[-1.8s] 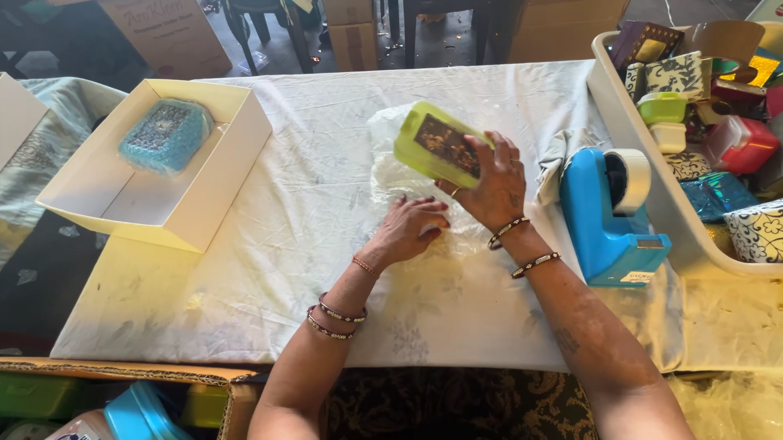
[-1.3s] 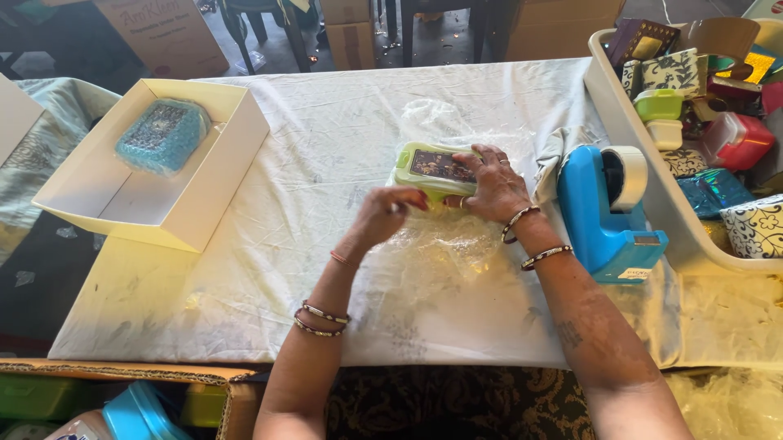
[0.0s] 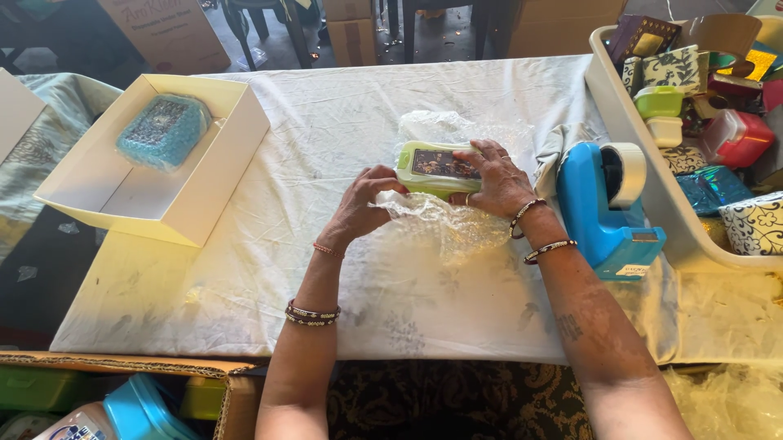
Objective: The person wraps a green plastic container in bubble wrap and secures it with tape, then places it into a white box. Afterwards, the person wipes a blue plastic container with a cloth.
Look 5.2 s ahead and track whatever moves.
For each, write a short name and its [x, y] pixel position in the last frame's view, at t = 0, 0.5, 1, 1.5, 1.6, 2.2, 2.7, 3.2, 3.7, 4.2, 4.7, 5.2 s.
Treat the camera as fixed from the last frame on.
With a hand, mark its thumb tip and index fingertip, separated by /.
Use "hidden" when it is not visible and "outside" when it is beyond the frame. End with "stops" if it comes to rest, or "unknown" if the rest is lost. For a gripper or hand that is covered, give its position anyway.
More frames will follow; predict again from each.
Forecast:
green plastic container: [440, 170] [433, 185] [430, 191] [431, 193] [430, 194] [422, 192] [425, 193] [436, 194] [437, 194] [438, 196] [430, 195] [422, 196]
clear bubble wrap sheet: [450, 189] [437, 185] [437, 181] [437, 183] [436, 184] [430, 174] [431, 172] [441, 174] [441, 177] [444, 175] [431, 183] [423, 187]
left hand: [391, 212]/[407, 193] [399, 180]/[395, 171] [399, 185]/[401, 171] [397, 181]/[398, 167] [396, 181]/[397, 167] [380, 159]/[379, 146] [433, 187]/[429, 161] [433, 188]/[430, 168] [433, 190]/[431, 171] [434, 190]/[431, 172] [421, 193]/[416, 181] [381, 159]/[343, 144]
right hand: [451, 205]/[456, 155] [460, 209]/[431, 170] [459, 182]/[451, 158] [382, 288]/[407, 285] [393, 262]/[408, 266] [439, 182]/[434, 161] [445, 182]/[435, 159] [489, 153]/[486, 150] [486, 149]/[523, 123] [487, 146]/[496, 144] [441, 207]/[445, 199] [437, 202]/[442, 207]

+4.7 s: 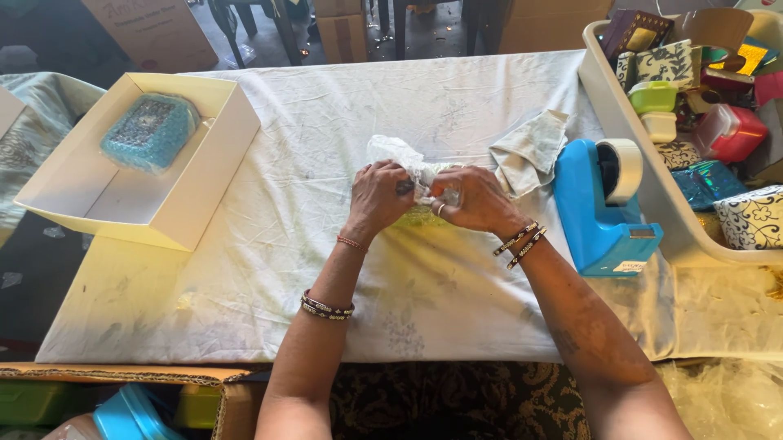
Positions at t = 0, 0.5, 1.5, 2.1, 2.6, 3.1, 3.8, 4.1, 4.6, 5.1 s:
green plastic container: [425, 196] [416, 197] [419, 210] [418, 204] [416, 204] [414, 206] [415, 209] [415, 206] [415, 194] [410, 186]
clear bubble wrap sheet: [425, 183] [417, 188] [416, 205] [413, 201] [412, 200] [414, 202] [410, 206] [411, 202] [410, 187] [407, 179]
left hand: [415, 193]/[410, 182] [374, 159]/[336, 144] [407, 216]/[417, 186] [432, 232]/[425, 186] [424, 230]/[429, 208] [397, 222]/[400, 192] [434, 240]/[423, 209] [416, 238]/[417, 195] [409, 216]/[410, 180] [395, 202]/[403, 178]
right hand: [435, 207]/[440, 199] [431, 202]/[436, 207] [434, 202]/[439, 208] [439, 196]/[437, 200] [430, 204]/[419, 186] [428, 235]/[411, 184] [444, 238]/[418, 199] [445, 232]/[420, 196] [443, 203]/[433, 186] [523, 144]/[504, 119]

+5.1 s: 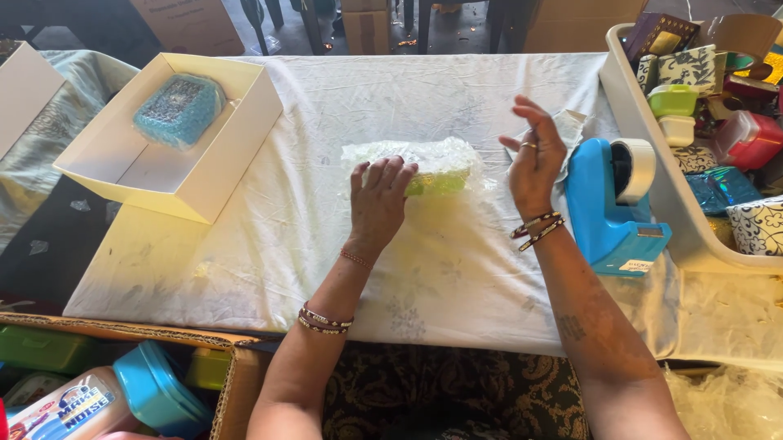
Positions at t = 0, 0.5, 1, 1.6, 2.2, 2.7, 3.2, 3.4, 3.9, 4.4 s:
green plastic container: [418, 172] [416, 180] [416, 184] [415, 181] [416, 168] [410, 148] [417, 158] [408, 163] [408, 163] [422, 198]
clear bubble wrap sheet: [416, 166] [415, 175] [410, 181] [412, 178] [409, 166] [404, 148] [418, 151] [411, 154] [401, 154] [411, 178]
left hand: [403, 188]/[412, 164] [419, 212]/[418, 186] [361, 210]/[366, 207] [428, 206]/[422, 163] [433, 193]/[426, 155] [415, 172]/[414, 152] [398, 167]/[392, 156] [380, 150]/[378, 147] [349, 143]/[337, 165] [338, 143]/[329, 128]
right hand: [532, 135]/[514, 109] [444, 169]/[442, 143] [436, 206]/[418, 180] [436, 207]/[418, 183] [468, 152]/[464, 137] [481, 138]/[471, 127] [509, 132]/[497, 143] [458, 162]/[459, 154] [451, 168]/[454, 159] [489, 147]/[485, 155]

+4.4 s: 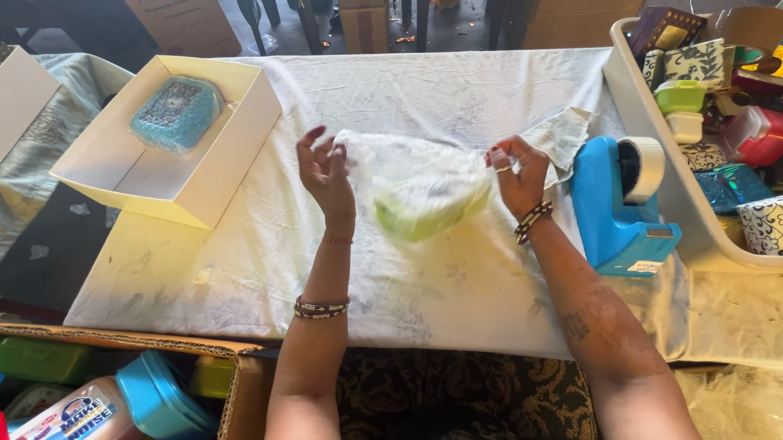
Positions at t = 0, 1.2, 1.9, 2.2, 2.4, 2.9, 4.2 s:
green plastic container: [428, 202] [417, 219] [417, 219] [417, 219] [421, 215] [430, 207] [416, 184]
clear bubble wrap sheet: [416, 181] [405, 202] [402, 207] [406, 205] [418, 198] [427, 193] [426, 183]
left hand: [342, 147]/[333, 132] [383, 157]/[384, 154] [414, 191]/[437, 161] [405, 174]/[402, 167] [426, 198]/[407, 167] [417, 181]/[393, 146] [385, 175]/[394, 152]
right hand: [496, 149]/[491, 157] [464, 152]/[469, 143] [448, 173]/[443, 153] [439, 185]/[440, 175] [492, 144]/[491, 146] [506, 143]/[502, 137] [448, 173]/[446, 150]

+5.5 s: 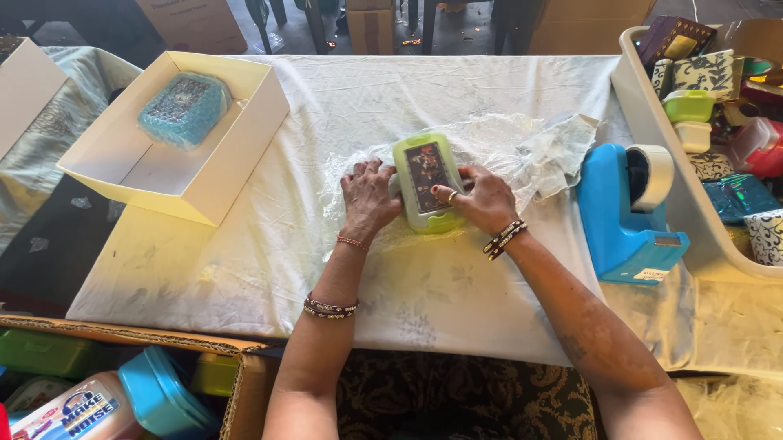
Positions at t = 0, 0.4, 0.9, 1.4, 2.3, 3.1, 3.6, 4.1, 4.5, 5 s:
green plastic container: [429, 182] [450, 154] [440, 176] stops
left hand: [400, 196]/[395, 171] [407, 193]/[398, 171] [393, 185]/[395, 171] [427, 182]/[405, 158] [465, 244]/[457, 239] [477, 270]/[474, 264] [450, 240]/[453, 238] [438, 237]/[458, 231] [429, 243]/[429, 242] [395, 151]/[400, 126]
right hand: [435, 194]/[456, 174] [462, 173]/[473, 137] [419, 210]/[424, 189] [476, 162]/[485, 166] [450, 191]/[441, 172] [455, 179]/[446, 163] [454, 180]/[445, 164] [453, 181]/[444, 163] stops

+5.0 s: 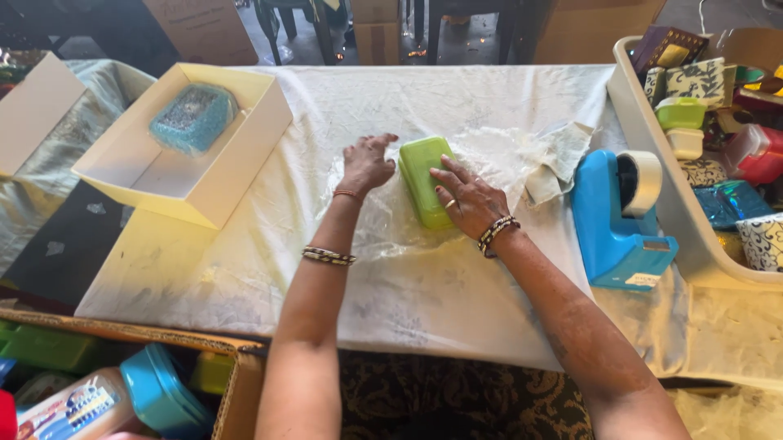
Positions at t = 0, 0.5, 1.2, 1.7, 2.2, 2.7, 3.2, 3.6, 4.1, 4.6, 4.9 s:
clear bubble wrap sheet: [423, 193] [421, 185] [416, 184] [421, 196] [445, 180] [464, 171] [464, 178] [468, 178] [467, 176] [444, 181] [433, 179]
left hand: [389, 158]/[394, 134] [395, 135]/[394, 143] [384, 131]/[377, 139] [349, 188]/[311, 200] [411, 146]/[415, 150] [439, 128]/[467, 131] [468, 179]/[480, 146] [470, 170]/[458, 176] [488, 211]/[473, 175] [444, 152]/[445, 132] [448, 165]/[448, 131]
right hand: [440, 192]/[434, 171] [440, 188]/[433, 167] [436, 190]/[432, 170] [439, 194]/[435, 173] [445, 199]/[440, 176] [448, 204]/[445, 178] [523, 150]/[525, 141] [522, 151]/[544, 163] [540, 135]/[539, 140] [456, 177]/[447, 172] [440, 209]/[428, 189]

